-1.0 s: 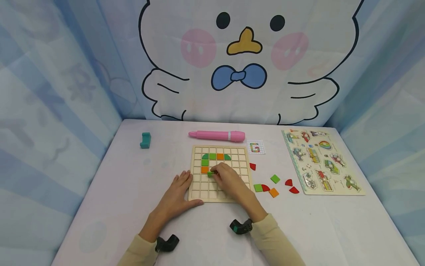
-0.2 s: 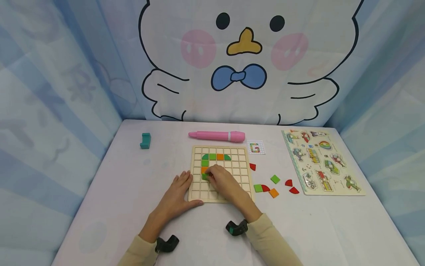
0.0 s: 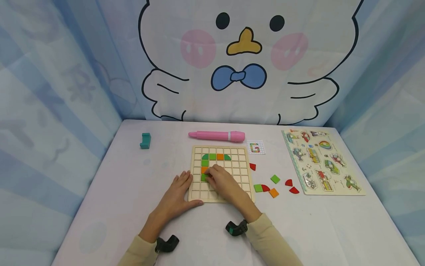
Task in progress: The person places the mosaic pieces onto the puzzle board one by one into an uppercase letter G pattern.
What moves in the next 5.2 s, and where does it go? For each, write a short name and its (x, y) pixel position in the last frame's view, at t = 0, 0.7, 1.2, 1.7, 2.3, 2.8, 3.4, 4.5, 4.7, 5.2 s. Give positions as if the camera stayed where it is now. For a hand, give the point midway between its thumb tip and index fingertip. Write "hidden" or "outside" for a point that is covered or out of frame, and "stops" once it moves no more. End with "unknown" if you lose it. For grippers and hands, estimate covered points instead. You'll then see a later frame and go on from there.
right hand: (206, 176) (207, 176) (209, 175) (215, 173) (230, 171) (240, 168) (249, 164) (254, 165) stops

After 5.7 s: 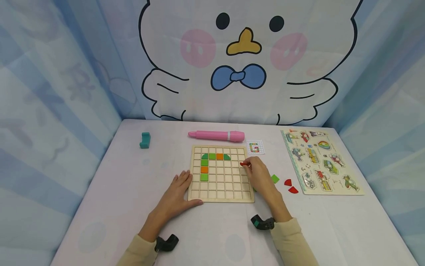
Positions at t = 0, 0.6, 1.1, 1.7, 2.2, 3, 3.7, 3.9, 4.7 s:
red quarter-circle mosaic piece: (243, 164) (231, 163) (223, 168) (213, 176) (205, 182) stops
right hand: (244, 164) (234, 164) (225, 169) (215, 176) (208, 182) (206, 184) (205, 184) (206, 183) (225, 176)

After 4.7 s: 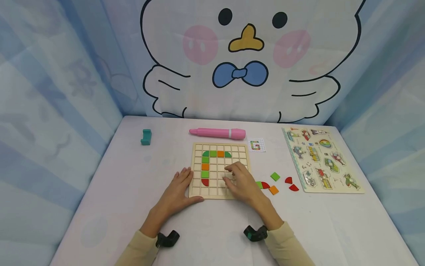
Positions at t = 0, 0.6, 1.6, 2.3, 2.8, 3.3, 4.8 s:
green square mosaic piece: (275, 177) (275, 177) (275, 177) (276, 176) (275, 175) (274, 174) (242, 166)
right hand: (226, 173) (239, 171) (264, 170) (275, 172) (276, 175) (273, 173) (242, 166)

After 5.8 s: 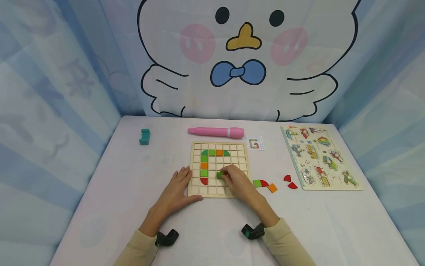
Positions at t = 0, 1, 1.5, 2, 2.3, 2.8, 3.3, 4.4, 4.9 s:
green square mosaic piece: (220, 175) (212, 181) stops
right hand: (222, 174) (214, 180) (215, 179) (222, 176) (228, 174) (237, 173) (250, 175) (271, 182) (271, 184)

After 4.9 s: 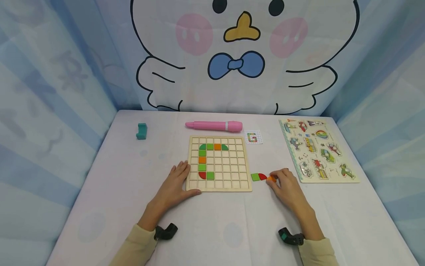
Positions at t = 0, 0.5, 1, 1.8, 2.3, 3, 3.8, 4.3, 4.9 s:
orange square mosaic piece: (271, 179) (273, 175) (266, 169) (249, 164) (236, 163) (224, 171) (218, 175) stops
right hand: (270, 178) (271, 174) (266, 169) (248, 165) (237, 163) (225, 170) (220, 175) (219, 174) (224, 171)

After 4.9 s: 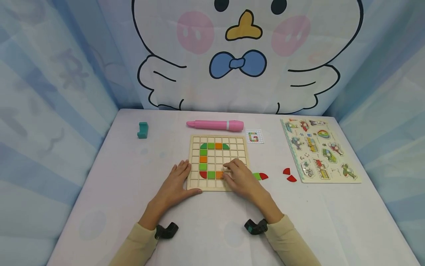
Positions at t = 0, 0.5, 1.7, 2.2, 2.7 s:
right hand: (225, 171) (235, 170) (260, 174) stops

